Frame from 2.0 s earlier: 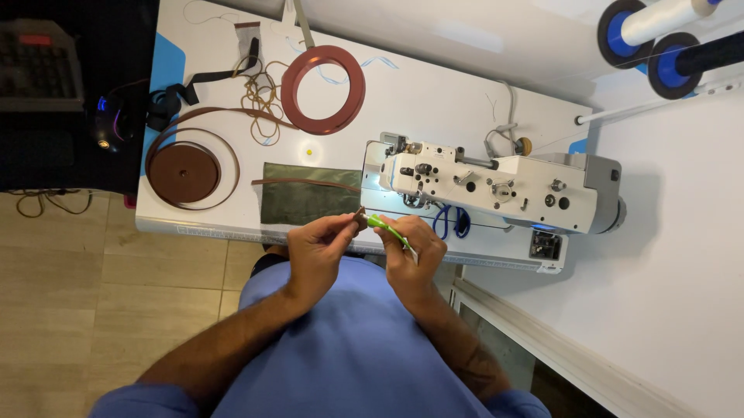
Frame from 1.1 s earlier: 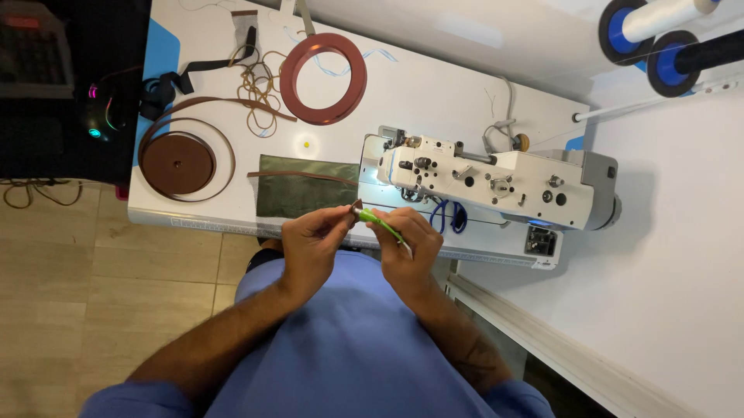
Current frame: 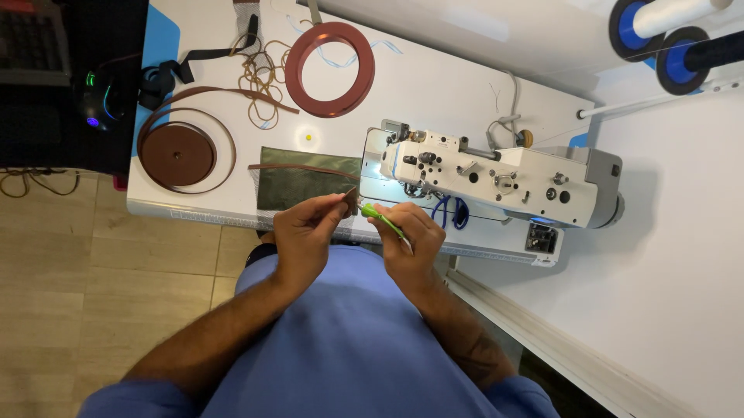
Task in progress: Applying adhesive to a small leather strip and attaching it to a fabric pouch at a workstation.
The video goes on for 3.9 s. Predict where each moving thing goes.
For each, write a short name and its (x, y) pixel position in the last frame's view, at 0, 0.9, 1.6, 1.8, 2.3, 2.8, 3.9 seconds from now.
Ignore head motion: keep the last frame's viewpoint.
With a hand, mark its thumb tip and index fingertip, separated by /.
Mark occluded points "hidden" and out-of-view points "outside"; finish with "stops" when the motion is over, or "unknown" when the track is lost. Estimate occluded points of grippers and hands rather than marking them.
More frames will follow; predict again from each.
green glue tube: (385, 222) (374, 224) (364, 222) (392, 228) (365, 208) (390, 243) (442, 218)
small yellow cap: (308, 137) (308, 137) (308, 137) (308, 137) (308, 137) hidden (366, 184)
small brown leather label: (351, 200) (349, 194) (343, 194) (313, 183) (255, 166) (335, 120) hidden
left hand: (346, 205)/(346, 195) (342, 197)/(342, 188) (336, 198)/(336, 190) (305, 184)/(305, 180) (250, 166)/(249, 164) (338, 118)/(330, 120) (359, 187)/(361, 180)
right hand: (367, 212)/(376, 218) (357, 213)/(364, 220) (348, 214)/(354, 215) (370, 218)/(372, 214) (360, 203)/(359, 204) (386, 236)/(377, 236) (420, 214)/(427, 207)

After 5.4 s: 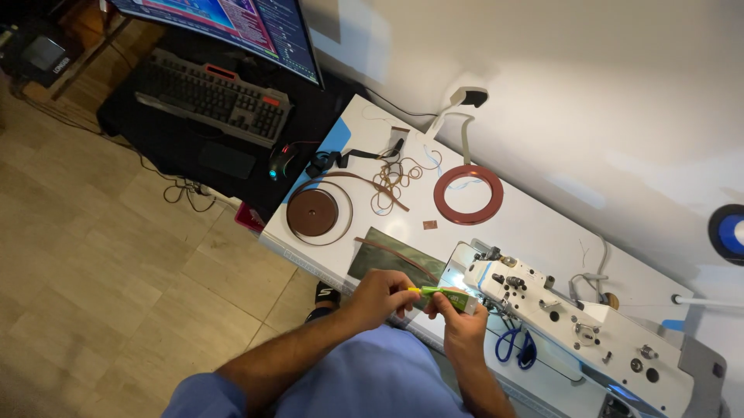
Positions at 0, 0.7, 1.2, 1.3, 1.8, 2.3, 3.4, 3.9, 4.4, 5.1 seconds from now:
green glue tube: (448, 297) (425, 290) (428, 241) (443, 230) (466, 216) stops
small yellow cap: (414, 290) (401, 285) (423, 223) (428, 220) (452, 210) (473, 200) stops
small light blue ribbon piece: hidden hidden hidden hidden hidden (387, 226) (394, 247) (402, 253) (432, 309) (453, 349)
left hand: (418, 294)/(413, 304) (402, 286)/(397, 300) (364, 245)/(363, 246) (365, 233)/(363, 229) (373, 213)/(371, 213) (381, 224)/(382, 223) (390, 247)/(391, 247) (398, 251)/(398, 253) (432, 234)/(439, 210) (434, 229)/(443, 216)
right hand: (435, 293)/(433, 295) (419, 291)/(421, 285) (441, 240)/(439, 240) (452, 228)/(452, 231) (459, 232)/(463, 238) (391, 229)/(396, 223) (395, 247)/(393, 248) (403, 256)/(400, 256) (433, 309)/(431, 308) (457, 351)/(454, 350)

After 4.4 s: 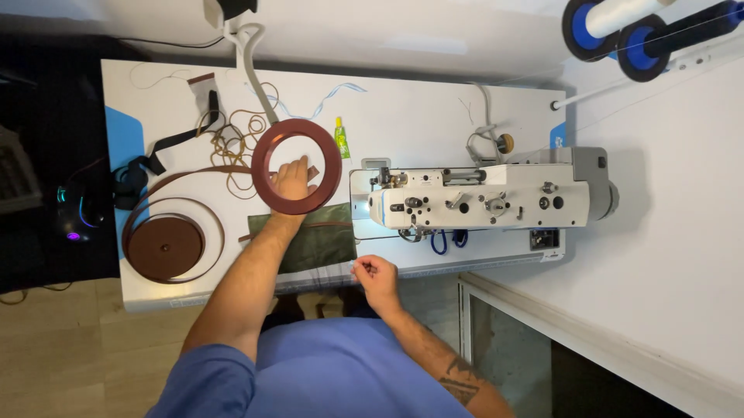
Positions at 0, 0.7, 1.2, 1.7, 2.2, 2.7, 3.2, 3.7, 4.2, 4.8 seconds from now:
small brown leather label: (312, 173) (312, 175) (317, 179) (338, 288) (350, 327) (359, 331) (363, 334) (364, 332) (376, 303) (376, 311)
small light blue ribbon piece: (355, 266) (393, 287) (390, 288) (382, 287) (368, 326) (371, 333) (371, 339) hidden hidden hidden
left hand: (314, 188)/(304, 159) (311, 183)/(313, 164) (317, 180)/(312, 177) (340, 290)/(336, 266) (348, 331)/(349, 307) (358, 334)/(359, 311) (361, 336)/(360, 314) (356, 334)/(353, 310) (379, 334)/(357, 275) (365, 328)/(343, 292)
right hand: (355, 265)/(354, 265) (397, 288)/(395, 288) (393, 289)/(391, 289) (381, 287)/(381, 289) (369, 323)/(366, 327) (375, 328)/(376, 328) (375, 339)/(377, 338) (373, 339)/(374, 342) (384, 319)/(391, 321) (385, 329)/(396, 329)

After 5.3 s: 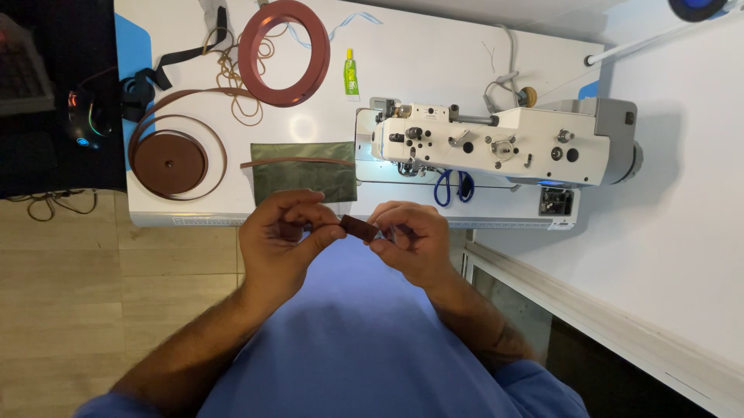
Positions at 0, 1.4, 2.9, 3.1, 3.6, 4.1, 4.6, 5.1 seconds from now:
small brown leather label: (358, 228) (355, 229) (372, 306) (373, 308) (375, 314) (379, 319) (374, 319) (373, 310)
small light blue ribbon piece: hidden hidden (379, 289) (379, 291) (381, 295) (383, 299) (385, 303) (382, 294)
left hand: (343, 229)/(323, 195) (340, 234)/(323, 220) (340, 354)/(344, 347) (339, 355)/(345, 349) (342, 359)/(347, 353) (344, 366)/(349, 359) (339, 363)/(344, 357) (339, 352)/(339, 349)
right hand: (361, 240)/(374, 234) (380, 227)/(374, 221) (381, 294)/(380, 285) (385, 296)/(381, 289) (383, 298)/(386, 299) (377, 303)/(383, 301) (379, 306)/(388, 287) (391, 294)/(414, 259)

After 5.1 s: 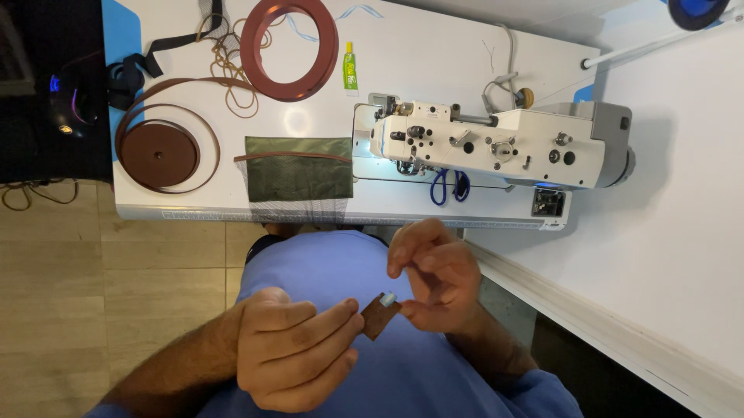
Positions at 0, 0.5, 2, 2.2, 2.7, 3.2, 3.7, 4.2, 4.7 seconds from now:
small brown leather label: (379, 316) (327, 224) (343, 222) (324, 206) (300, 181) (305, 181) (295, 178) (267, 166) (261, 163)
small light blue ribbon piece: (388, 300) hidden hidden (343, 205) (310, 181) (315, 180) (304, 178) (278, 166) (272, 162)
left hand: (346, 360)/(344, 355) (314, 232)/(284, 224) (330, 228)/(307, 217) (313, 208)/(288, 201) (294, 185)/(280, 182) (298, 184)/(286, 180) (286, 182)/(275, 175) (261, 169)/(249, 163) (254, 166)/(241, 163)
right hand: (396, 298)/(422, 265) (391, 223)/(386, 230) (364, 221)/(358, 224) (386, 197)/(381, 203) (369, 227)/(374, 225) (346, 206)/(346, 204) (332, 186)/(331, 180) (341, 186)/(342, 168) (346, 186)/(345, 167)

